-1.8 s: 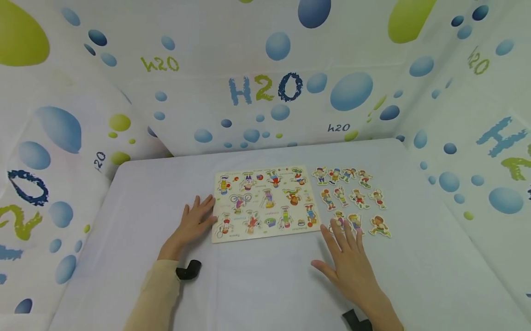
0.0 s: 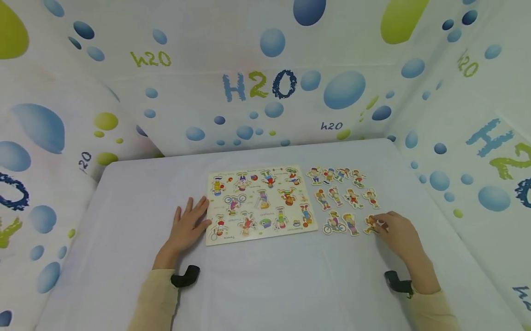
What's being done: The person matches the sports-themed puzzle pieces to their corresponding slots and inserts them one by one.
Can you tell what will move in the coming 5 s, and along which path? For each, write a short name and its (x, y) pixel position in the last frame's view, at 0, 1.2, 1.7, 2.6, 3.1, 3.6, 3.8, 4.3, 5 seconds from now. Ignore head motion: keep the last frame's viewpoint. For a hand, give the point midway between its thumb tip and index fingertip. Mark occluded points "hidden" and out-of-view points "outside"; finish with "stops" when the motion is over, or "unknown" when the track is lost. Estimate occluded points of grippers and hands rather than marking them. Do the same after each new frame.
basketball player puzzle piece: (373, 225) (371, 224) (370, 222) (329, 200) (301, 194) (287, 196) stops
right hand: (367, 224) (366, 227) (367, 224) (325, 201) (297, 193) (284, 193) (281, 195) stops

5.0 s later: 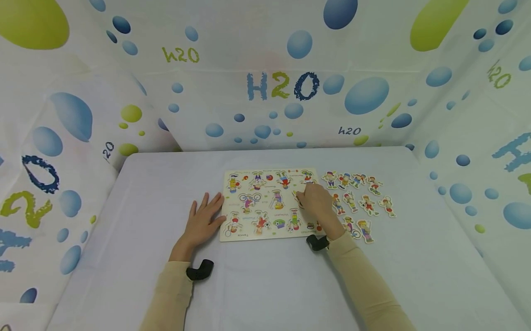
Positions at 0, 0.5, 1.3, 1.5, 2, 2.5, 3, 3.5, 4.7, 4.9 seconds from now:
right hand: (296, 197) (296, 198) (295, 199) (297, 198) (318, 194) (345, 200) (358, 217) (358, 225) (361, 230) (362, 229)

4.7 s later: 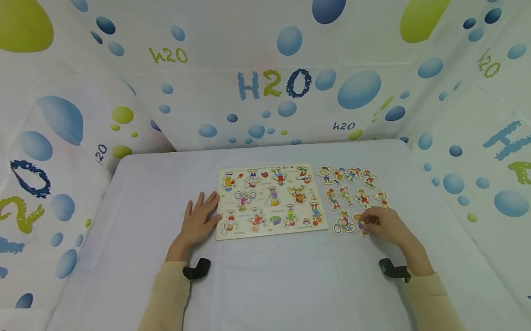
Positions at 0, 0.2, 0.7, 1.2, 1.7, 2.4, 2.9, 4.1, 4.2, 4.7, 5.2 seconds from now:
purple golfer puzzle piece: (363, 223) (363, 223) (358, 218) (337, 204) (311, 198) (284, 192) (273, 194) stops
right hand: (356, 224) (358, 223) (352, 216) (333, 207) (310, 198) (280, 193) (270, 192) (266, 196) stops

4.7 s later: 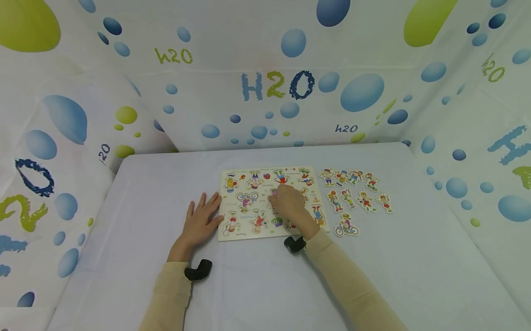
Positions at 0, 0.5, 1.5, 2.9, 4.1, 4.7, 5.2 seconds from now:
right hand: (267, 198) (267, 199) (268, 200) (321, 203) (339, 227) stops

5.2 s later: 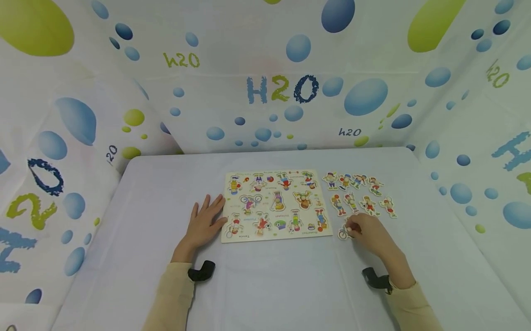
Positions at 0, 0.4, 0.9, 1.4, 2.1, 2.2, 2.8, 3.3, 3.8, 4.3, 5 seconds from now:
cyclist puzzle piece: (348, 229) (340, 224) (299, 205) (263, 196) (251, 202) stops
right hand: (341, 231) (334, 224) (294, 208) (262, 199) (247, 200) (247, 200) (245, 202) (243, 203) (244, 204) (246, 203) (292, 195)

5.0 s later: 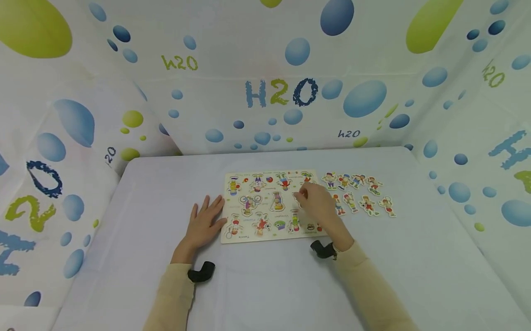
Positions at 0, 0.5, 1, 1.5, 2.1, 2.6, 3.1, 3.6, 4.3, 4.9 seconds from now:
red-shirted racket player puzzle piece: (387, 207) (387, 207) (387, 207) (387, 207) (389, 206) (388, 206) (375, 205) (335, 198) (256, 212) (234, 221)
right hand: (291, 196) (338, 193) (379, 195) (380, 205) (380, 206) (380, 206) (367, 202) (328, 201) (253, 212) (231, 215)

